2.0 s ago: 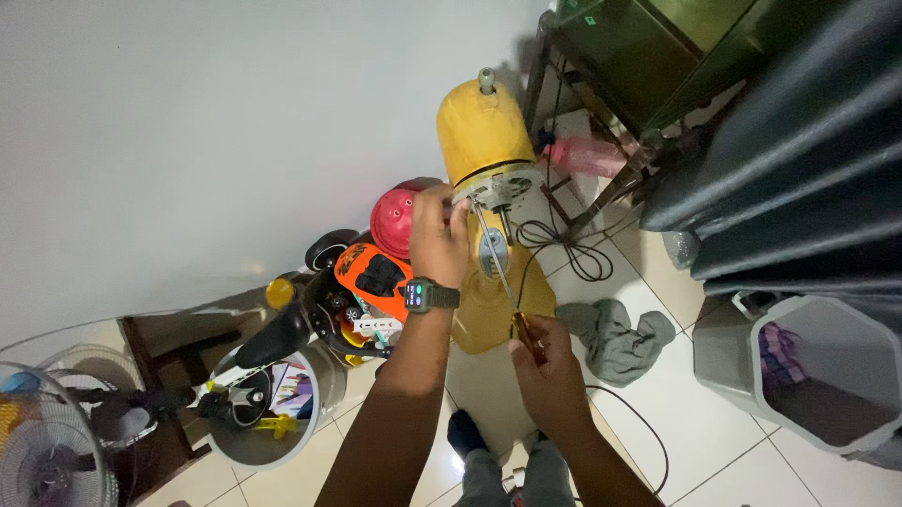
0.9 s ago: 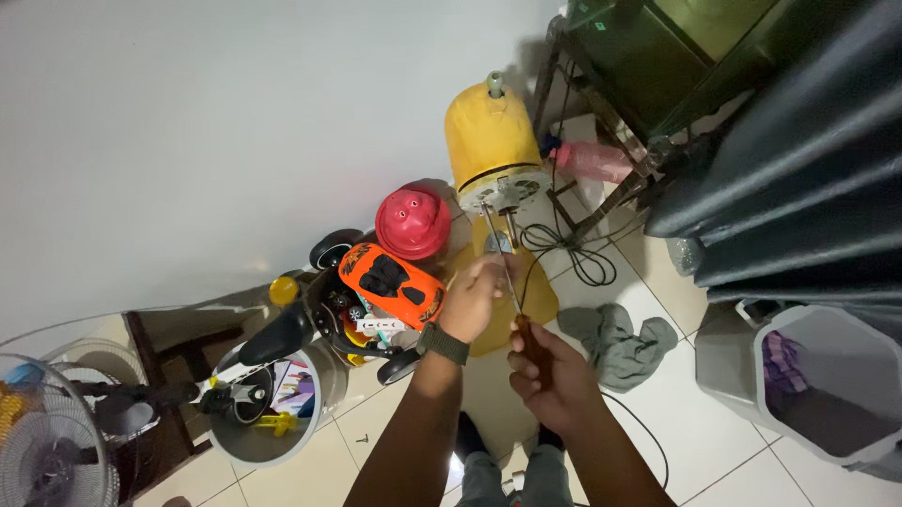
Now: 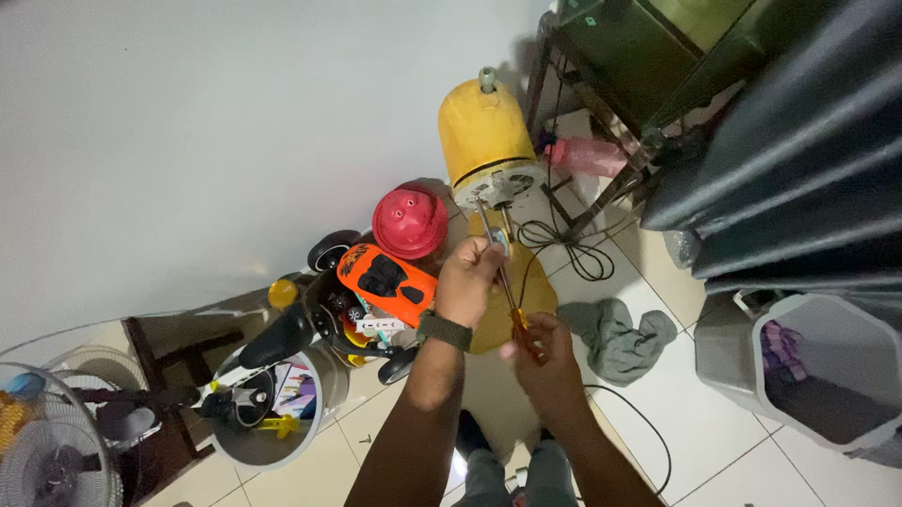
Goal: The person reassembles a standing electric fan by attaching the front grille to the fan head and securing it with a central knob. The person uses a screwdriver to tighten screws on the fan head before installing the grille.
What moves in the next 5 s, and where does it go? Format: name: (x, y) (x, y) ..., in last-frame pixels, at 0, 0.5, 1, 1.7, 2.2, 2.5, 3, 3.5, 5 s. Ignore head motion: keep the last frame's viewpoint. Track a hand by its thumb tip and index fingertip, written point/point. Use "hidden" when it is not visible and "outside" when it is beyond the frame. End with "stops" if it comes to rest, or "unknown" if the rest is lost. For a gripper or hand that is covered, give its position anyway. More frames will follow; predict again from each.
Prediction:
left hand: (498, 245)/(501, 257) (502, 245)/(509, 255) (496, 240)/(505, 249) (498, 236)/(501, 248) (498, 232)/(504, 249) (499, 231)/(502, 243) (498, 235)/(504, 246) (507, 232)/(492, 233) (505, 226)/(494, 230)
right hand: (519, 341)/(526, 323) (536, 322)/(507, 325) (527, 316)/(513, 315) (529, 320)/(516, 311) (537, 318)/(512, 323) (510, 340)/(528, 318) (530, 318)/(508, 322) (535, 321)/(521, 321) (525, 318)/(521, 312)

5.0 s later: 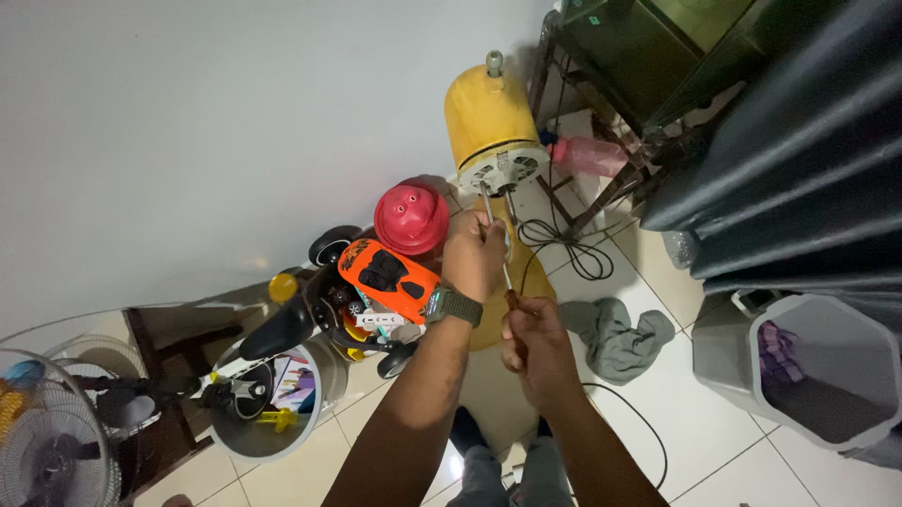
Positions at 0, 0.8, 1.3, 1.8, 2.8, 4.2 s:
left hand: (499, 224)/(489, 228) (469, 201)/(456, 183) (472, 184)/(470, 159) (473, 184)/(470, 162) (471, 185)/(469, 161) (477, 180)/(475, 157)
right hand: (520, 314)/(516, 308) (510, 325)/(524, 303) (510, 322)/(516, 306) (538, 314)/(516, 311) (533, 301)/(525, 314) (525, 296)/(518, 296)

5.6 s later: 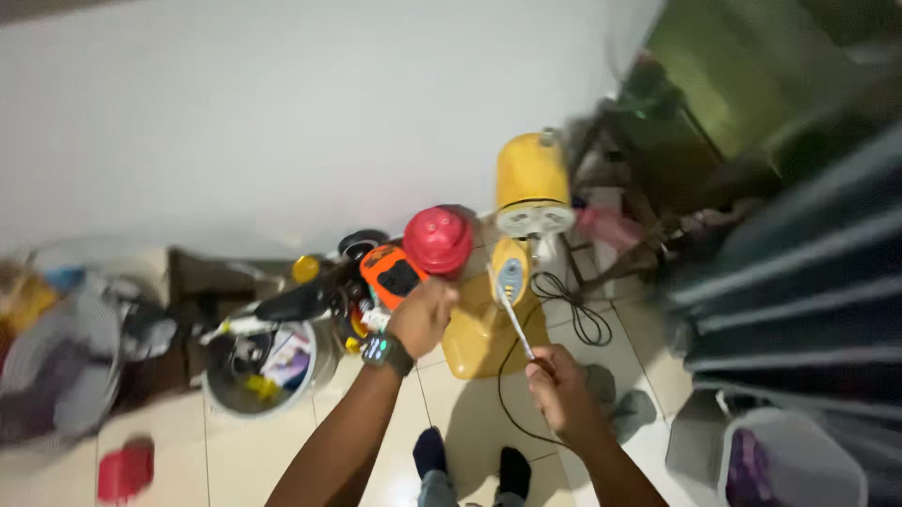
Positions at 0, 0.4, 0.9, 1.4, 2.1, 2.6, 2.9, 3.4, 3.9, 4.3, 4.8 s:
orange-handled screwdriver: (524, 342) (419, 412) (246, 499) (179, 470) (193, 437) (225, 418) (204, 421) (202, 413) hidden hidden hidden
left hand: (450, 297)/(448, 298) (340, 477)/(343, 498) outside outside (150, 480)/(131, 456) (144, 474)/(148, 446) (154, 467)/(145, 440) (147, 470)/(139, 445) outside/(92, 506) outside outside
right hand: (530, 369)/(528, 361) (439, 438)/(439, 430) outside/(251, 499) (176, 479)/(185, 473) (183, 422)/(194, 414) (236, 390)/(229, 394) (208, 403)/(207, 400) (208, 412)/(208, 400) (182, 416)/(188, 407) (134, 409)/(139, 402) (115, 354)/(131, 338)

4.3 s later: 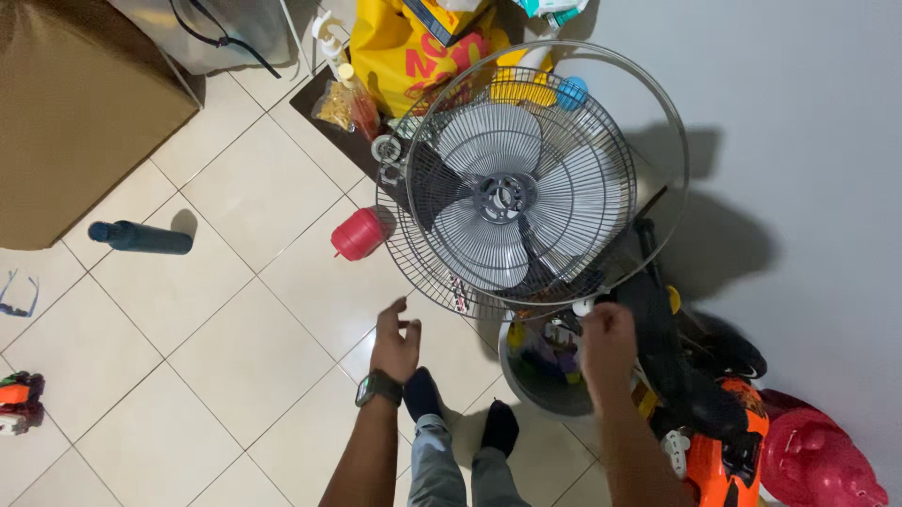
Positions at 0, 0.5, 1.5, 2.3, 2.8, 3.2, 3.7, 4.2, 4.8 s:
round wire fan grille: (502, 197) (502, 197) (502, 197) (503, 197) (495, 209) (467, 250) (379, 366) (366, 378) (421, 341)
thin grey grille rim ring: (547, 172) (546, 177) (568, 183) (588, 209) (594, 198) (603, 200) (586, 202) (552, 203) (547, 195)
left hand: (415, 324)/(403, 300) (420, 275)/(405, 254) (412, 285)/(388, 275) (432, 280)/(433, 278) (416, 298)/(419, 292) (382, 352)/(385, 345) (305, 483)/(311, 469) outside/(295, 493) (322, 460)/(328, 442)
right hand: (591, 319)/(594, 313) (647, 268)/(671, 268) (694, 244)/(703, 231) (710, 296)/(709, 281) (724, 298)/(723, 286) (728, 300)/(727, 290) (707, 279)/(701, 274) (655, 254)/(655, 254) (643, 257)/(675, 233)

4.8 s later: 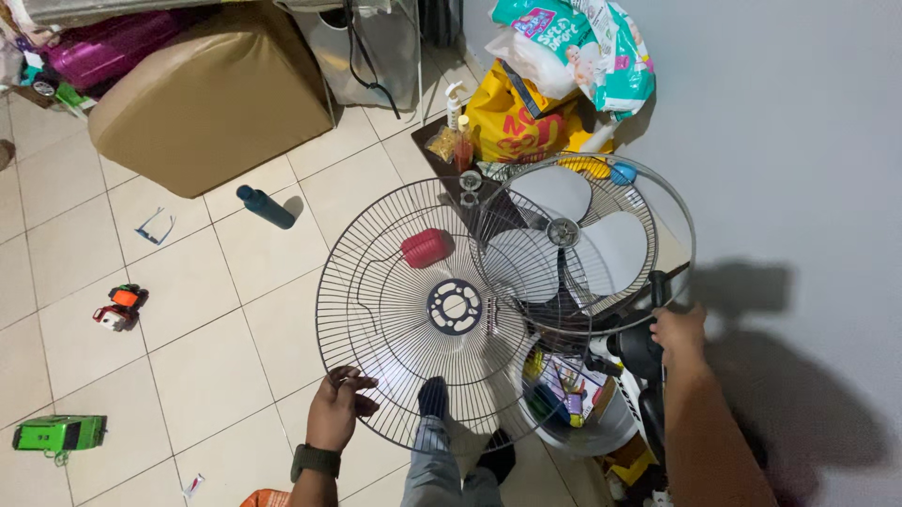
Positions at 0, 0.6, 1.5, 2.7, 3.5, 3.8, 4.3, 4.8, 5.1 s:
round wire fan grille: (454, 306) (382, 283) (330, 224) (327, 241) (500, 382) (584, 498) outside outside outside
white plastic lock nut: (469, 199) (469, 199) (473, 220) (469, 197) (682, 479) outside outside outside outside
left hand: (349, 376)/(356, 370) (293, 364)/(302, 358) (255, 282)/(264, 281) (232, 296)/(244, 293) (346, 344)/(361, 334) (462, 395)/(473, 377) outside outside outside
right hand: (656, 314)/(690, 303) (529, 278)/(536, 263) (458, 237)/(473, 226) (462, 203)/(466, 203) (646, 470)/(644, 475) outside outside outside outside

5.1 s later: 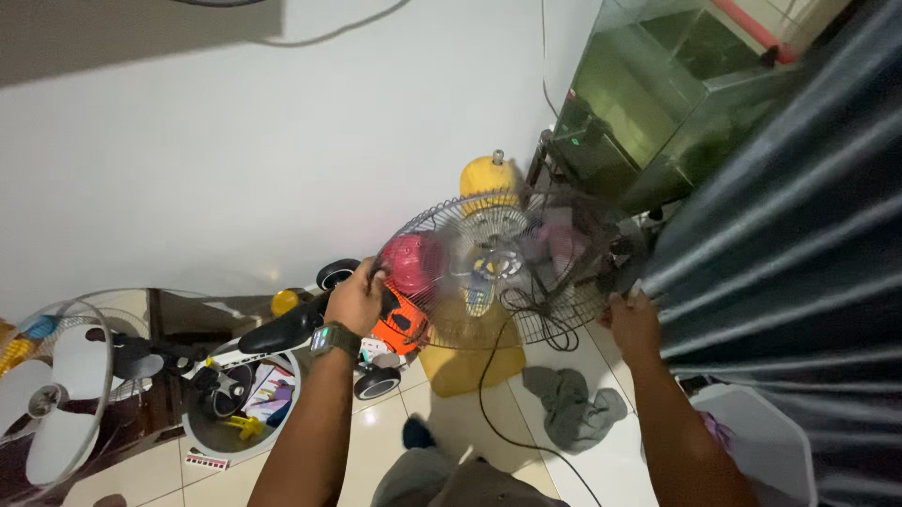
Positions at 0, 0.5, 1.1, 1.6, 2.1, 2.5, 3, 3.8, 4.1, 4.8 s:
round wire fan grille: (496, 265) (502, 249) (507, 237) (508, 236) (508, 236) (508, 232) (510, 231) (502, 238) stops
white plastic lock nut: (636, 292) (632, 268) (638, 254) (638, 253) (643, 245) (642, 246) (562, 255) (529, 220) stops
left hand: (381, 273)/(381, 261) (386, 269)/(384, 257) (395, 252)/(386, 240) (394, 249)/(387, 242) (415, 217)/(417, 204) (411, 219)/(417, 203) (409, 216)/(415, 203) (408, 220)/(407, 211) (412, 224)/(400, 213) (498, 269)/(495, 240)
right hand: (614, 297)/(615, 296) (611, 276)/(612, 283) (617, 258)/(614, 258) (620, 257)/(619, 259) (623, 250)/(621, 250) (619, 256)/(625, 252) (546, 273)/(554, 261) (515, 242)/(532, 222) stops

